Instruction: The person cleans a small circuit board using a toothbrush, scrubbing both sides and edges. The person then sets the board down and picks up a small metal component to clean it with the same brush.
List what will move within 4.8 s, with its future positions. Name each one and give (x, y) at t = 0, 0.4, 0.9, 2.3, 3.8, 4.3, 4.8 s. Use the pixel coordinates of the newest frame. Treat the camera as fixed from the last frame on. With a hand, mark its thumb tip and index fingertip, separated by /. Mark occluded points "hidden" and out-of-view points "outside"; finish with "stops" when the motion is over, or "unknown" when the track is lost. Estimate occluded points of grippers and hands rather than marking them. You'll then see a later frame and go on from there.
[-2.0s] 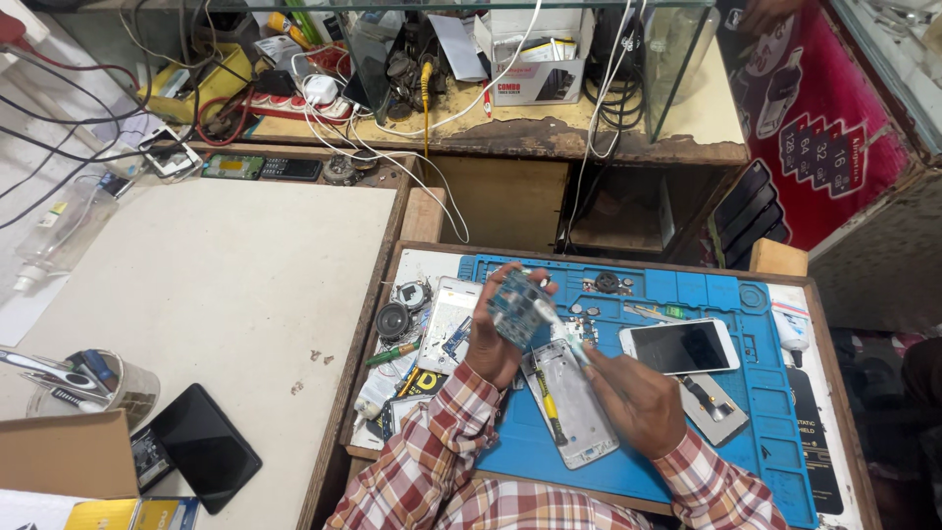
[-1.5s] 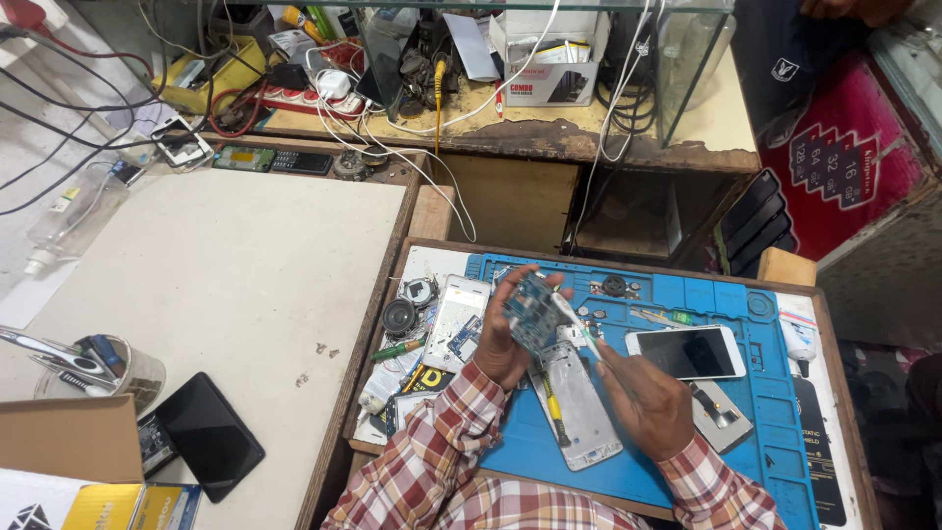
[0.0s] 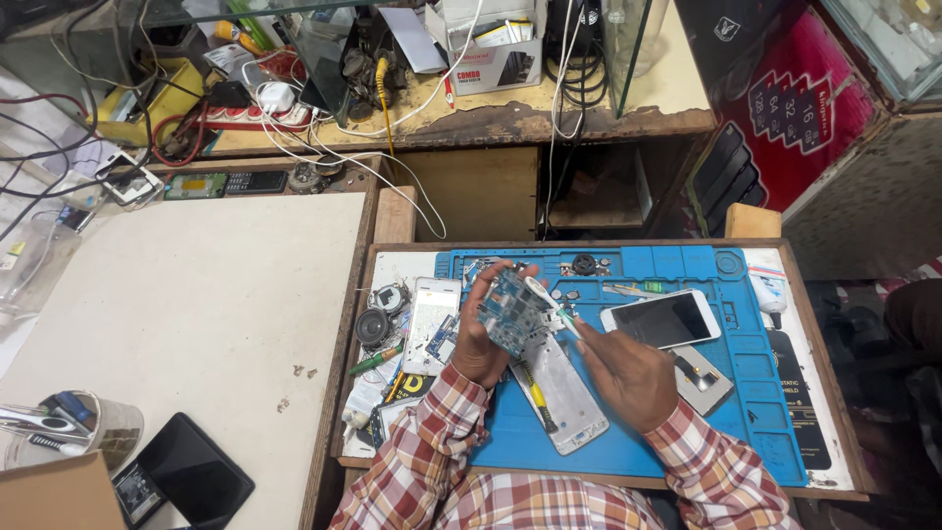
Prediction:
small blue circuit board: (514, 314) (484, 291) (484, 299) (561, 357) (553, 356) (557, 353) (556, 349)
white and green toothbrush: (568, 322) (548, 337) (547, 354) (622, 293) (598, 305) (605, 306) (609, 303)
left hand: (475, 332)/(510, 263) (467, 317)/(469, 252) (445, 310)/(485, 255) (531, 310)/(578, 334) unknown
right hand: (581, 348)/(577, 319) (573, 369)/(562, 336) (568, 381)/(560, 350) (567, 396)/(589, 315) (561, 393)/(587, 328) (561, 392)/(586, 327) (558, 385)/(586, 321)

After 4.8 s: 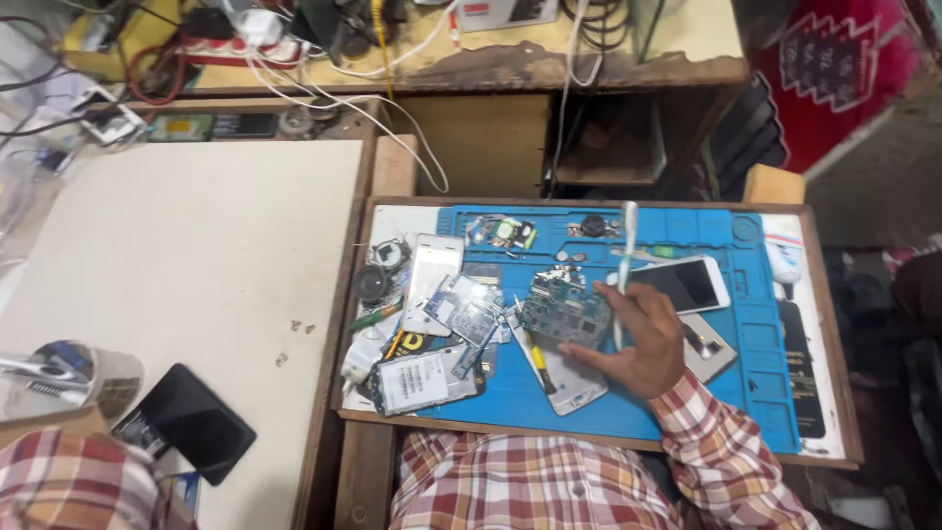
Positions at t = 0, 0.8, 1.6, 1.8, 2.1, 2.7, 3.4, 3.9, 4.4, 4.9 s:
small blue circuit board: (567, 314) (562, 307) (506, 257) (496, 255) (507, 263) (511, 262) (505, 259) (516, 262) (512, 269) (495, 267)
white and green toothbrush: (624, 268) (626, 262) (635, 276) (598, 280) (576, 282) (551, 314) stops
left hand: (98, 238)/(29, 214) (505, 252)/(536, 255) (448, 251)/(518, 216) (430, 244)/(510, 207) (447, 251)/(519, 217) (497, 290)/(515, 221) (475, 282)/(506, 215) (489, 290)/(512, 220) (472, 291)/(508, 221) (453, 287)/(502, 218)
right hand: (568, 350)/(599, 286) (564, 349)/(593, 281) (611, 309)/(600, 288) (597, 314)/(580, 292) (582, 308)/(579, 271) (566, 331)/(556, 301) (568, 330)/(561, 298) (568, 336)/(556, 302) stops

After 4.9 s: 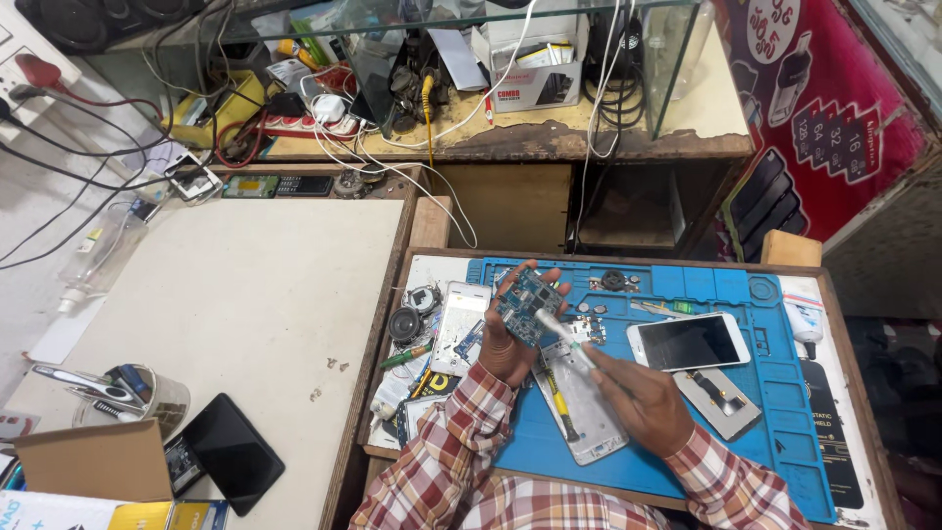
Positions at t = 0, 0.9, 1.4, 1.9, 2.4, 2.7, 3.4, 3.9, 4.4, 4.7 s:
small blue circuit board: (527, 306) (526, 300) (558, 325) (529, 303) (545, 317) (541, 313) (513, 293) (558, 328) (522, 299) (512, 297)
white and green toothbrush: (577, 350) (575, 351) (601, 334) (578, 350) (588, 343) (594, 335) (578, 348) (600, 332) (594, 336) (579, 342)
left hand: (487, 321)/(534, 262) (503, 320)/(520, 258) (508, 337)/(571, 280) (500, 315)/(524, 261) (523, 340)/(552, 272) (499, 323)/(542, 270) (475, 293)/(511, 257) (511, 313)/(586, 287) (470, 283)/(535, 256) (461, 285)/(521, 253)
right hand: (596, 379)/(587, 342) (593, 384)/(584, 348) (610, 358)/(607, 323) (588, 383)/(583, 343) (597, 370)/(593, 331) (599, 365)/(597, 324) (593, 378)/(588, 340) (609, 359)/(607, 321) (599, 360)/(599, 326) (592, 369)/(588, 335)

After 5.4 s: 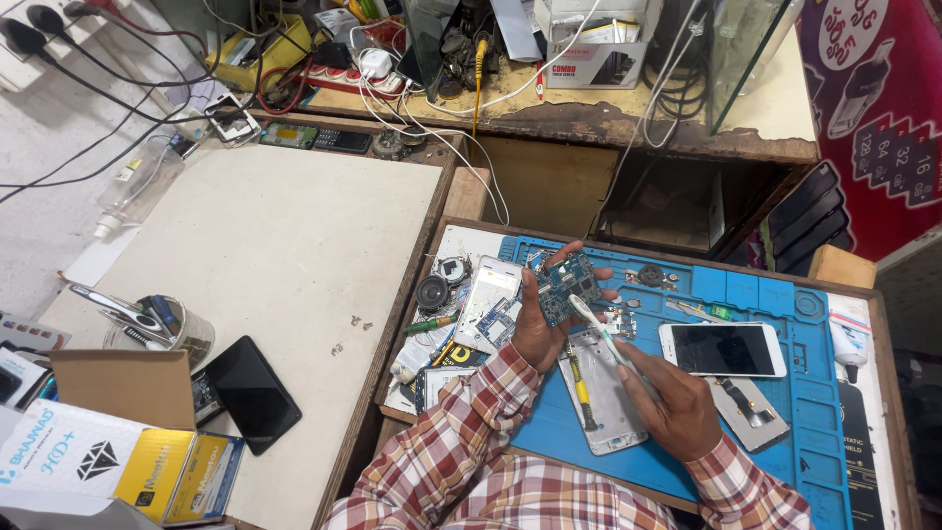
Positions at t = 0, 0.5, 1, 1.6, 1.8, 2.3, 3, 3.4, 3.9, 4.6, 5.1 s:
small blue circuit board: (568, 289) (576, 295) (584, 304) (591, 304) (589, 307) (592, 311) (593, 316) (593, 307) (587, 305) (563, 293) (596, 300)
white and green toothbrush: (611, 343) (631, 331) (620, 336) (613, 343) (634, 326) (614, 339) (630, 332) (614, 341) (607, 347) (603, 338) (641, 320)
left hand: (521, 272)/(578, 244) (530, 279)/(589, 253) (549, 291)/(592, 258) (548, 302)/(600, 260) (540, 293)/(609, 262) (560, 312)/(606, 265) (584, 342)/(612, 267) (578, 334)/(605, 263) (568, 331)/(604, 263) (510, 266)/(592, 253) (543, 273)/(613, 253)
right hand: (621, 376)/(620, 339) (637, 361)/(636, 328) (631, 368)/(630, 334) (627, 372)/(625, 338) (642, 353)/(643, 323) (630, 367)/(626, 336) (636, 361)/(637, 329) (627, 370)/(627, 338) (621, 374)/(620, 340) (621, 372)/(618, 336) (645, 352)/(649, 318)

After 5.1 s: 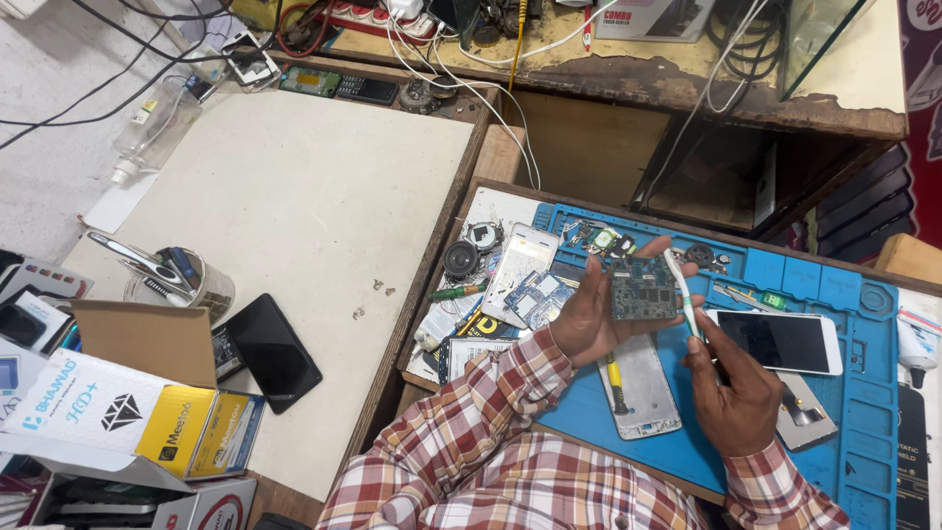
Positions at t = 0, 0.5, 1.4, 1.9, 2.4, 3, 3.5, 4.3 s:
small blue circuit board: (645, 289) (635, 284) (617, 262) (644, 296) (632, 281) (616, 258) (599, 251) (602, 250)
white and green toothbrush: (690, 312) (662, 328) (658, 328) (675, 325) (667, 328) (663, 324) (658, 328) (653, 332)
left hand: (589, 256)/(666, 237) (608, 266)/(645, 231) (603, 278)/(614, 218) (622, 314)/(657, 245) (614, 296)/(640, 233) (614, 283)/(618, 224) (595, 256)/(589, 218) (585, 261)/(593, 219)
right hand: (692, 346)/(700, 310) (668, 365)/(673, 328) (668, 366)/(673, 330) (679, 361)/(686, 324) (672, 362)/(678, 326) (671, 361)/(675, 325) (668, 366)/(671, 329) (665, 371)/(668, 333)

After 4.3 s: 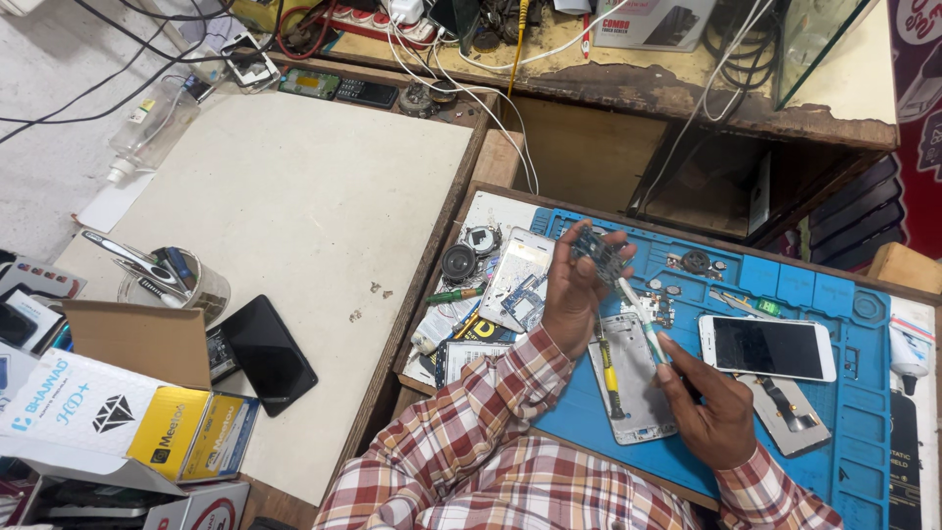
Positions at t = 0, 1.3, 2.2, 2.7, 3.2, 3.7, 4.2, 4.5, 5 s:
small blue circuit board: (601, 253) (615, 263) (610, 262) (607, 261) (644, 304) (629, 287) (640, 291) (643, 296) (619, 270)
white and green toothbrush: (651, 336) (654, 332) (652, 333) (651, 333) (670, 332) (669, 327) (682, 318) (685, 319) (665, 321)
left hand: (584, 264)/(592, 223) (599, 273)/(616, 232) (594, 267)/(613, 232) (587, 261)/(611, 234) (617, 299)/(670, 264) (595, 282)/(644, 243) (603, 290)/(650, 242) (602, 295)/(666, 253) (578, 264)/(635, 239)
right hand: (662, 375)/(666, 337) (663, 372)/(667, 334) (662, 372)/(666, 334) (661, 373)/(664, 335) (674, 365)/(679, 327) (673, 362)/(679, 323) (683, 355)/(690, 317) (686, 354)/(696, 315) (670, 361)/(677, 320)

